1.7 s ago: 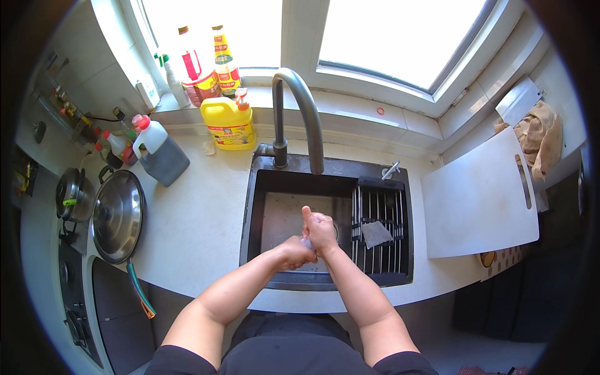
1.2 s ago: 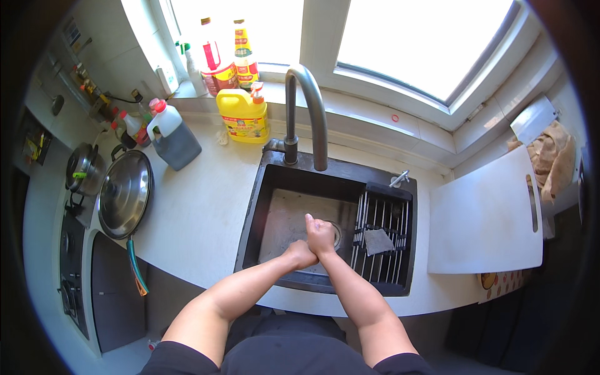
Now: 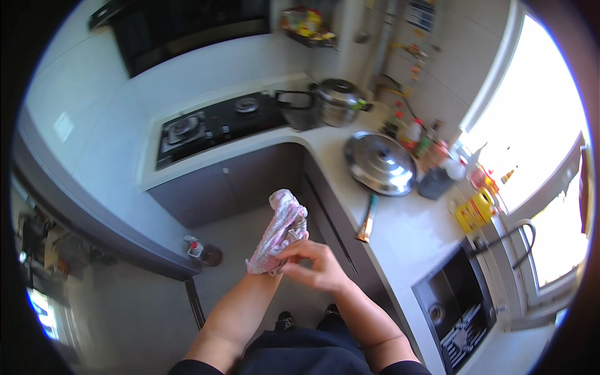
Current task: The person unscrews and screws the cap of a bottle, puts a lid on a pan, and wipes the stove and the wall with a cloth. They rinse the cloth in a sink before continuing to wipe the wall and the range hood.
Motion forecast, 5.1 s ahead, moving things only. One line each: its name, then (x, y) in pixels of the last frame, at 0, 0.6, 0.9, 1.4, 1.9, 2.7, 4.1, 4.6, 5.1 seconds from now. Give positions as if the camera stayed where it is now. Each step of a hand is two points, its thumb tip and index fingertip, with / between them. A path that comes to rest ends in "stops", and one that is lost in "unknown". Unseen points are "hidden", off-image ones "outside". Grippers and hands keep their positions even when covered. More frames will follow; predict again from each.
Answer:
pink and white cloth: (280, 232) (211, 170) (196, 126) (197, 98) (223, 60) (210, 55) (172, 91) stops
left hand: (285, 214)/(295, 211) (202, 155)/(198, 160) (184, 114)/(183, 121) (190, 91)/(195, 90) (177, 100)/(173, 97) (167, 104)/(161, 101) (178, 123)/(172, 115) (176, 110)/(170, 101) (177, 111)/(170, 100)
right hand: (284, 266)/(283, 254) (215, 162)/(214, 169) (204, 117)/(198, 118) (195, 92)/(197, 92) (224, 57)/(234, 52) (207, 56)/(211, 55) (177, 89)/(173, 85) (175, 88)/(171, 84) (180, 86)/(176, 82)

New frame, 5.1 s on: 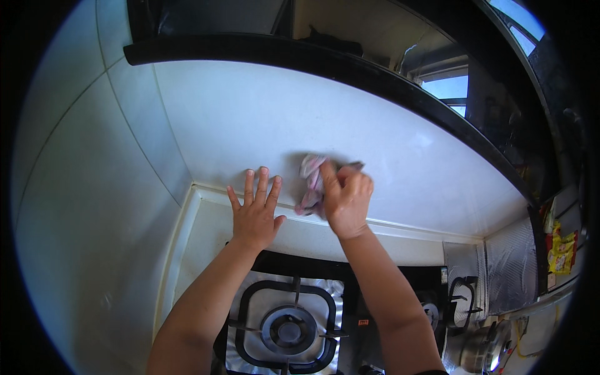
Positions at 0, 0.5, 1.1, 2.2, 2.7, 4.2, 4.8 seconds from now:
pink and white cloth: (317, 184) (321, 183) (326, 181) (312, 158) (329, 186) (311, 189) (310, 187)
right hand: (333, 181)/(327, 158) (337, 181)/(332, 160) (342, 179)/(340, 159) (326, 158)/(322, 132) (346, 187)/(336, 167) (320, 188)/(317, 165) (324, 187)/(318, 164)

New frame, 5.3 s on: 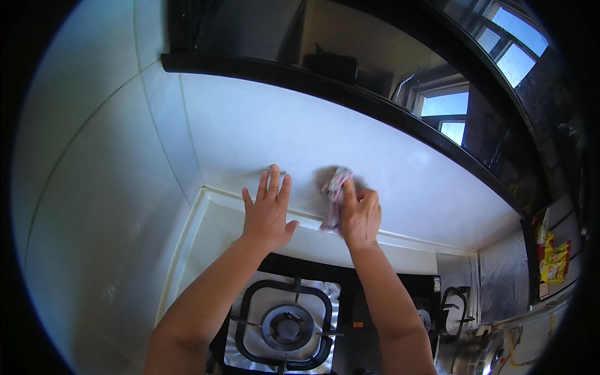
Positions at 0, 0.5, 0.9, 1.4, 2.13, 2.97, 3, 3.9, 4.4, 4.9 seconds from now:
pink and white cloth: (337, 195) (335, 197) (332, 207) (337, 188) (355, 175) (371, 173) (367, 176) (373, 174) (332, 189) (306, 209)
left hand: (292, 224)/(286, 178) (306, 222)/(305, 173) stops
right hand: (351, 200)/(347, 174) (352, 205)/(354, 180) (344, 211)/(347, 188) (345, 201)/(349, 176) (369, 185)/(377, 156) (379, 183)/(392, 157) (377, 185)/(388, 160) (380, 181)/(401, 153) (345, 197)/(348, 173) (318, 207)/(314, 188)

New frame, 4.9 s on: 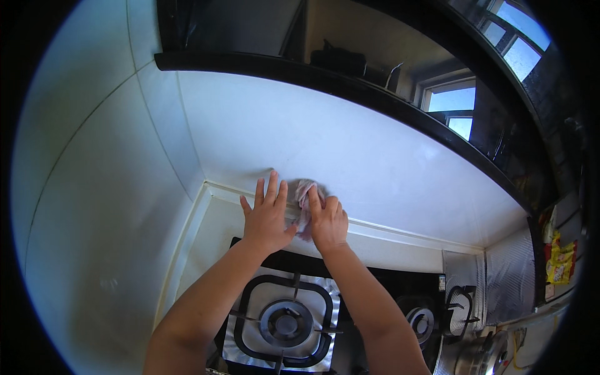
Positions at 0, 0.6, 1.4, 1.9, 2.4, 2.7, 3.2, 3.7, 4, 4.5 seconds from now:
pink and white cloth: (306, 203) (305, 200) (287, 190) (278, 155) (280, 173) (287, 135) (278, 211) (337, 185) (330, 199) (337, 207)
right hand: (318, 202)/(314, 183) (317, 203)/(315, 181) (300, 197)/(295, 174) (291, 170)/(289, 138) (292, 184)/(293, 157) (304, 141)/(305, 107) (279, 203)/(285, 199) (332, 231)/(333, 234) (338, 219)/(336, 213) (358, 209)/(344, 203)

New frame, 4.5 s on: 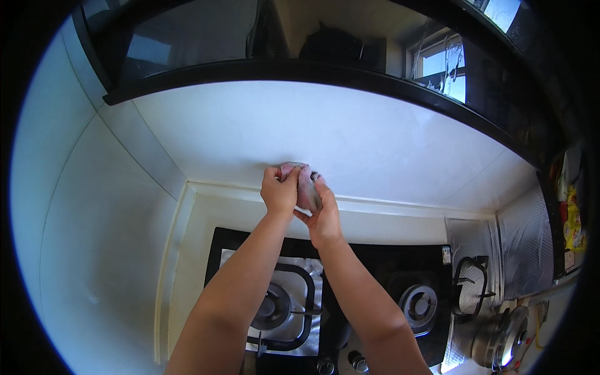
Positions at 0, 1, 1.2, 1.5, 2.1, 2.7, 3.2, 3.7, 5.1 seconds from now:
pink and white cloth: (304, 184) (319, 160) (323, 134) (320, 174) (328, 183) (353, 179) (375, 172) (419, 154) (435, 166)
left hand: (295, 166)/(284, 173) (309, 147)/(298, 156) (312, 117)/(300, 132) (312, 163)/(301, 170) (323, 172)/(312, 181) (346, 166)/(334, 175) (367, 162)/(355, 172) (415, 140)/(399, 152) (307, 197)/(299, 189)
right hand: (319, 182)/(313, 179) (322, 156)/(329, 160) (331, 133)/(336, 139) (324, 171)/(331, 173) (333, 180)/(341, 181) (359, 173)/(364, 178) (383, 167)/(388, 171) (428, 146)/(428, 152) (441, 158)/(450, 161)

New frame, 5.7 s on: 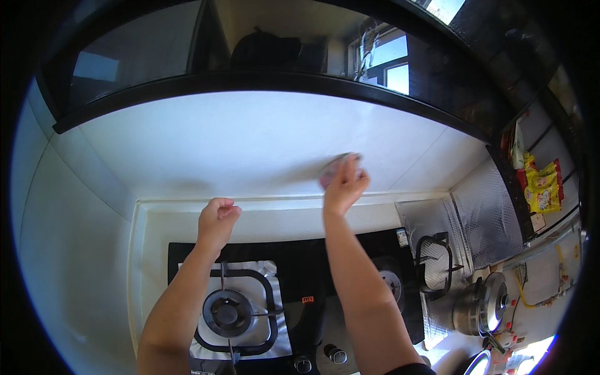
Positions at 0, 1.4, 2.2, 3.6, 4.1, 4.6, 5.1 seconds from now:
pink and white cloth: (338, 172) (327, 178) (253, 189) (220, 172) (195, 158) (200, 158) (196, 167)
left hand: (238, 209)/(231, 202) (247, 207)/(237, 196) (211, 214)/(187, 182) (220, 230)/(199, 202) (220, 227)/(195, 202) unknown
right hand: (341, 164)/(346, 157) (326, 175)/(329, 163) (253, 196)/(256, 175) (225, 179)/(217, 162) (199, 168)/(191, 149) (206, 165)/(197, 142) (203, 175)/(192, 154)

